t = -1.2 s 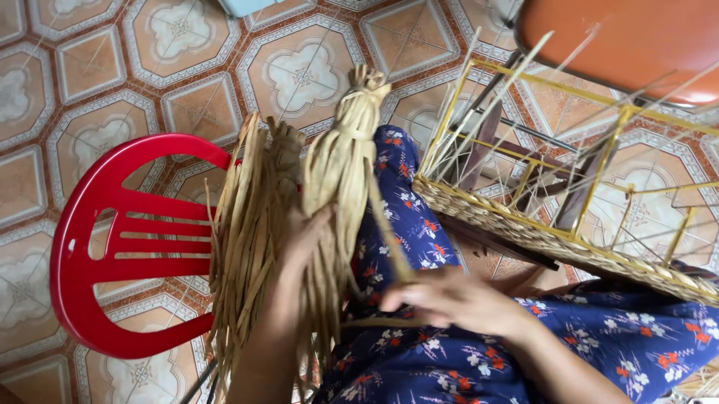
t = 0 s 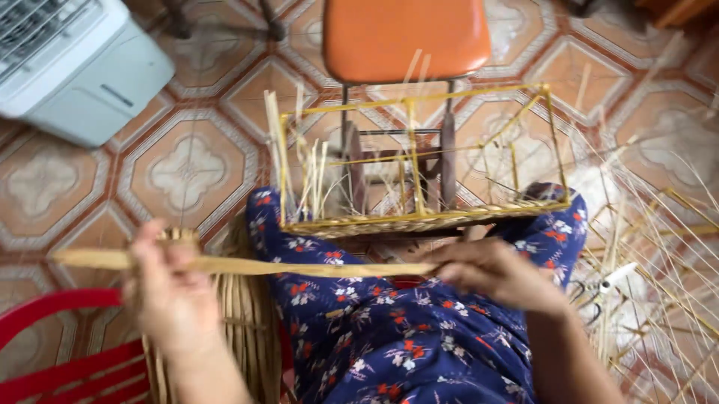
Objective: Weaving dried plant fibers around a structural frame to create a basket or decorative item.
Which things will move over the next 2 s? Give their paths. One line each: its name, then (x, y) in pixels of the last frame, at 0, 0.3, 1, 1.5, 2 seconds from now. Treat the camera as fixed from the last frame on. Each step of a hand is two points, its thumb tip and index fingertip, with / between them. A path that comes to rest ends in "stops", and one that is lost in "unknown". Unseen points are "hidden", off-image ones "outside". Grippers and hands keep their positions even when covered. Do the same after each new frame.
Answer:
single dried fiber strand: (264, 267) (340, 245) (386, 261) (442, 267) (396, 258)
left hand: (138, 249)/(161, 234) (169, 232)/(194, 214) (268, 221)/(270, 204) (370, 256)/(371, 246) (379, 255)/(376, 247)
right hand: (444, 276)/(425, 261) (567, 251)/(553, 246) (597, 273)/(599, 255) (397, 265)/(391, 247) (392, 252)/(392, 245)

